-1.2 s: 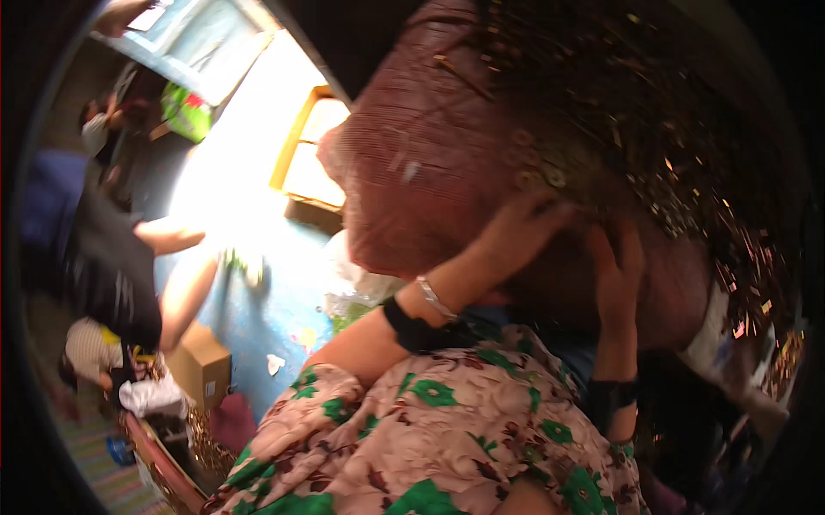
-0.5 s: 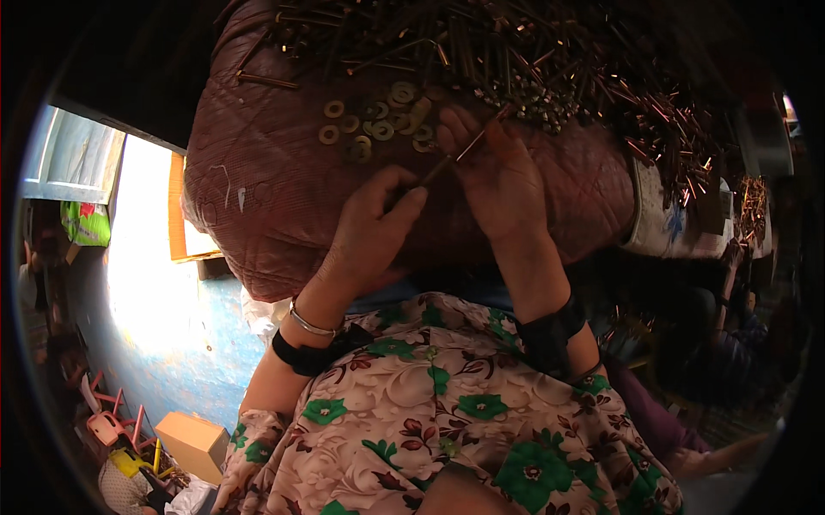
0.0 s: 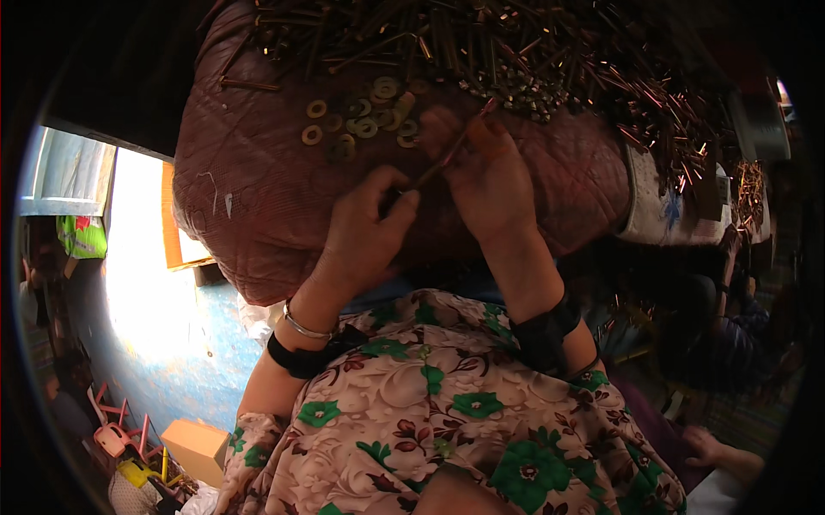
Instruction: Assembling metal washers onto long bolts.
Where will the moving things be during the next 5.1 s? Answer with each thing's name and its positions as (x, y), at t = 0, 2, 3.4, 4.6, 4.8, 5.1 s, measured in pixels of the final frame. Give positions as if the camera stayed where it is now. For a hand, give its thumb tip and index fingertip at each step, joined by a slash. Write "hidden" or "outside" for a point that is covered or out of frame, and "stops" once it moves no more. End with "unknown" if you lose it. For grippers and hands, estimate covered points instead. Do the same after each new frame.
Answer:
green and white plastic bag: (260, 318) (260, 318) (291, 317) (278, 318) (277, 318) (276, 333)
left hand: (412, 199)/(407, 196) (434, 204)/(423, 171) (245, 331)/(242, 326) (324, 329)/(291, 319) (290, 336)/(281, 327) (282, 337)/(280, 330)
right hand: (476, 119)/(469, 111) (441, 193)/(435, 166) (494, 108)/(492, 92) (492, 112)/(497, 96) (491, 110)/(494, 96) (492, 111)/(490, 97)

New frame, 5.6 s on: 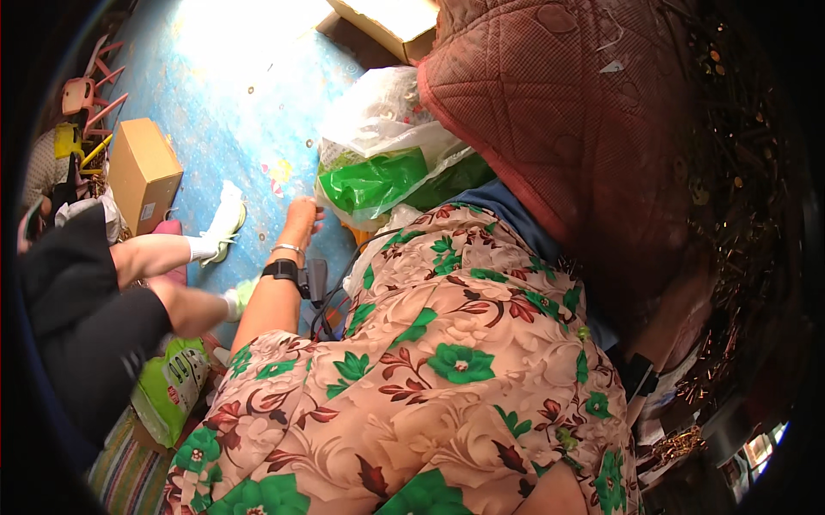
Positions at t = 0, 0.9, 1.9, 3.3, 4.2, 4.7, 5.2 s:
long brass bolt: hidden hidden (704, 235) (706, 248) (709, 259) (674, 289) (657, 295)
copper-colored expansion sleeve: hidden hidden (706, 237) (714, 246) (711, 259) (675, 289) (659, 297)
small cone nut: hidden hidden hidden hidden hidden (690, 305) (669, 308)
left hand: (317, 199)/(320, 202) (354, 222)/(355, 220) (444, 73)/(437, 73) (707, 247)/(700, 246) (705, 259)/(699, 255) (671, 286)/(668, 277) (655, 291)/(650, 287)
right hand: (702, 251)/(707, 243) (688, 245)/(693, 237) (691, 259)/(695, 251) (704, 303)/(710, 298) (698, 283)/(705, 284) (687, 312)/(693, 301) (666, 314)/(672, 302)

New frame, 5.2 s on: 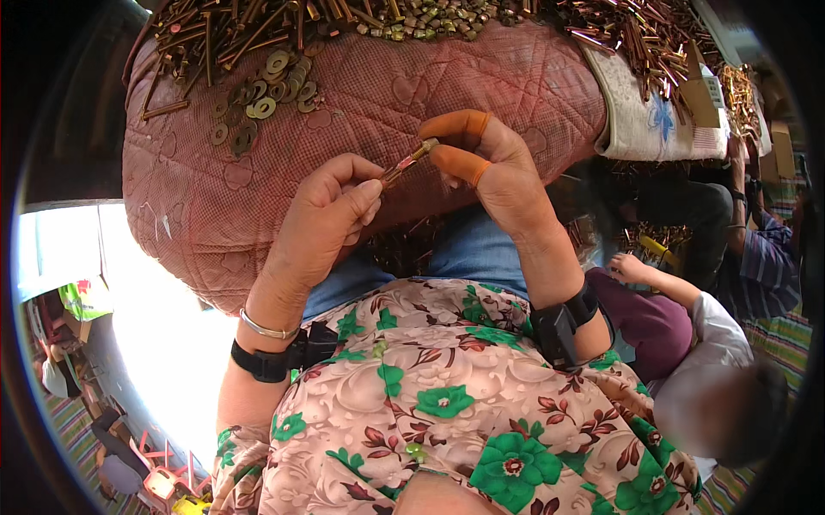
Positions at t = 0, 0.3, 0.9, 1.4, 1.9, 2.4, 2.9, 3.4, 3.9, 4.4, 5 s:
long brass bolt: (397, 171) (397, 181) (393, 185) (394, 188) (396, 192) (405, 201) hidden hidden hidden hidden hidden
copper-colored expansion sleeve: (402, 166) (403, 178) (398, 182) (399, 186) (399, 190) (409, 199) hidden hidden hidden hidden hidden
small cone nut: (431, 144) (431, 162) (425, 166) (422, 170) (426, 175) (434, 187) hidden hidden hidden hidden hidden
long brass bolt: (165, 109) (165, 109) (165, 109) (165, 109) (165, 109) (165, 109) (165, 109) (165, 109) (165, 109) (182, 99) (206, 85)
left hand: (376, 184)/(384, 182) (379, 193)/(384, 188) (375, 200)/(380, 199) unknown
right hand: (435, 152)/(428, 134) (430, 162)/(427, 151) (429, 157)/(424, 153) (431, 152)/(424, 156) (428, 167)/(423, 163) (434, 177)/(429, 171) (464, 159)/(458, 159) (435, 101)/(436, 90) (384, 64)/(379, 50) (349, 92)/(353, 77) (320, 97)/(320, 66)

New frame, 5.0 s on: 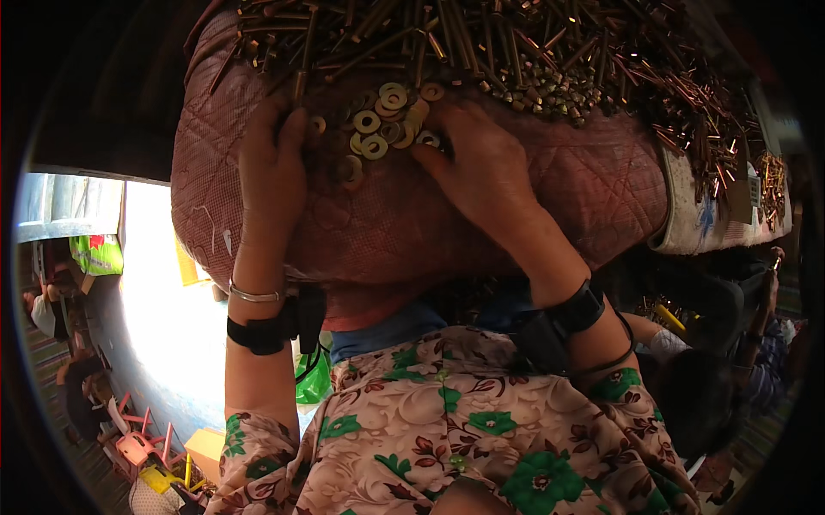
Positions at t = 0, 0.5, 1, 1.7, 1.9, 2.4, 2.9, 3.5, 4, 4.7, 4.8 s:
long brass bolt: (299, 93) (445, 143) (476, 147) (534, 115) (533, 111) (524, 107) (519, 113) (534, 120) (547, 133) (527, 133) (532, 130)
flat metal washer: (427, 140) (466, 120) (459, 161) (515, 131) (510, 131) (503, 138) (508, 141) (510, 149) (497, 157) (479, 169) hidden
copper-colored expansion sleeve: hidden hidden hidden (662, 135) (658, 135) (607, 155) (580, 131) (574, 133) (598, 115) (526, 130) (535, 126)
left hand: (298, 115)/(294, 104) (428, 171)/(435, 155) (455, 179)/(453, 159) (520, 112)/(521, 125) (515, 116)/(518, 127) (506, 113)/(517, 130) (503, 100)/(525, 126) (516, 134)/(529, 142) (526, 146)/(534, 157) (522, 123)/(526, 136) (521, 124)/(528, 135)
right hand: (429, 147)/(436, 115) (481, 121)/(476, 110) (465, 166)/(467, 150) (663, 151)/(670, 139) (661, 150)/(666, 134) (610, 168)/(610, 143) (577, 144)/(583, 133) (573, 139)/(571, 125) (610, 122)/(603, 110) (508, 149)/(518, 137) (514, 149)/(516, 135)

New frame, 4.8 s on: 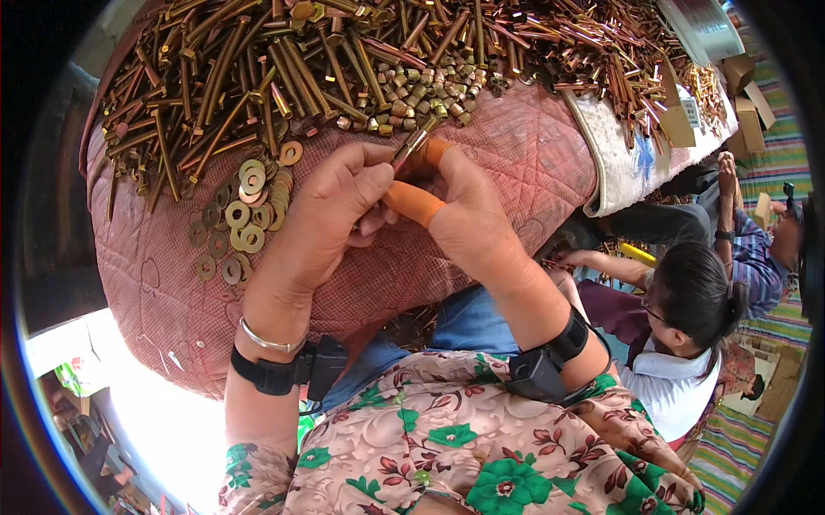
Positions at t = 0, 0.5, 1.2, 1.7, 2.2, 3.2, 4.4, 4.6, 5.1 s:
long brass bolt: (397, 165) (374, 149) (399, 152) (411, 172) (436, 211) (434, 314) hidden hidden hidden
copper-colored expansion sleeve: (407, 149) (381, 133) (403, 146) (416, 167) (440, 208) (434, 310) hidden hidden hidden
small cone nut: hidden hidden (439, 121) (446, 143) (479, 194) (458, 303) hidden hidden hidden
pile of metal washers: (244, 214) (244, 214) (244, 214) (244, 214) (244, 214) (244, 214) (260, 201) (262, 192) (274, 194)
left hand: (385, 160)/(403, 162) (373, 160)/(388, 154) (385, 171)/(400, 170) (399, 189)/(408, 183) (418, 235)/(418, 219) (430, 326)/(430, 320) (285, 248)/(242, 211) (292, 224)/(242, 176) (366, 223)/(327, 154)
right hand: (389, 187)/(391, 166) (409, 124)/(408, 110) (452, 121)/(439, 101) (454, 135)/(449, 117) (490, 186)/(483, 183) (464, 299)/(461, 292) (459, 210)/(459, 191) (432, 166)/(431, 150) (423, 170)/(418, 155)

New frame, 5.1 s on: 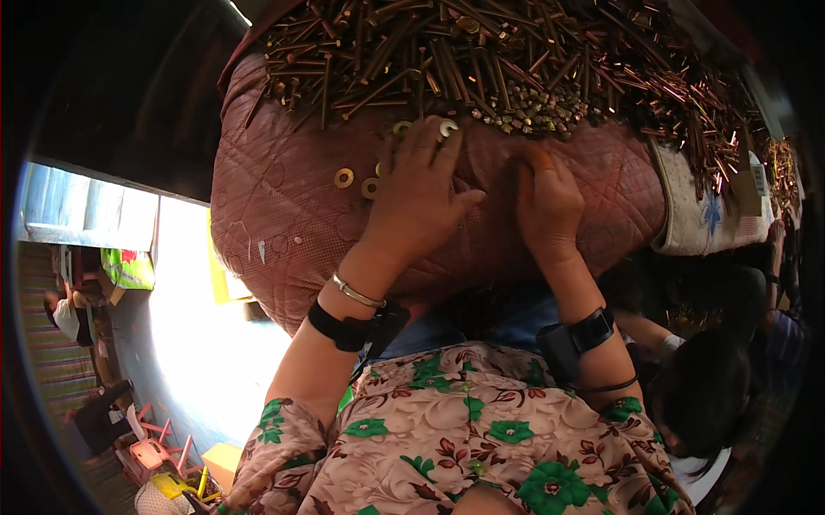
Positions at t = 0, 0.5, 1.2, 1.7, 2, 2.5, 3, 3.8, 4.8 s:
pile of metal washers: (410, 148) (438, 149) (423, 144) stops
long brass bolt: hidden hidden hidden (400, 156) (442, 153) (471, 173) (505, 143) (488, 133) (493, 133)
flat metal washer: hidden hidden (461, 129) (460, 128) (468, 130) (465, 175) hidden hidden hidden
left hand: (476, 192)/(461, 130) (469, 188)/(438, 127) (371, 120)/(363, 108) (393, 175)/(399, 169) (423, 180)/(428, 175) (446, 195)/(449, 183) (486, 151)/(491, 154) (476, 153)/(476, 146) (483, 157)/(490, 150)
right hand: (528, 165)/(527, 153) (526, 165)/(525, 149) (524, 166)/(525, 151) (478, 146)/(470, 118) (487, 141)/(494, 117) (468, 179)/(463, 163) (567, 105)/(568, 99) (596, 82)/(598, 74) (597, 45)/(592, 32)

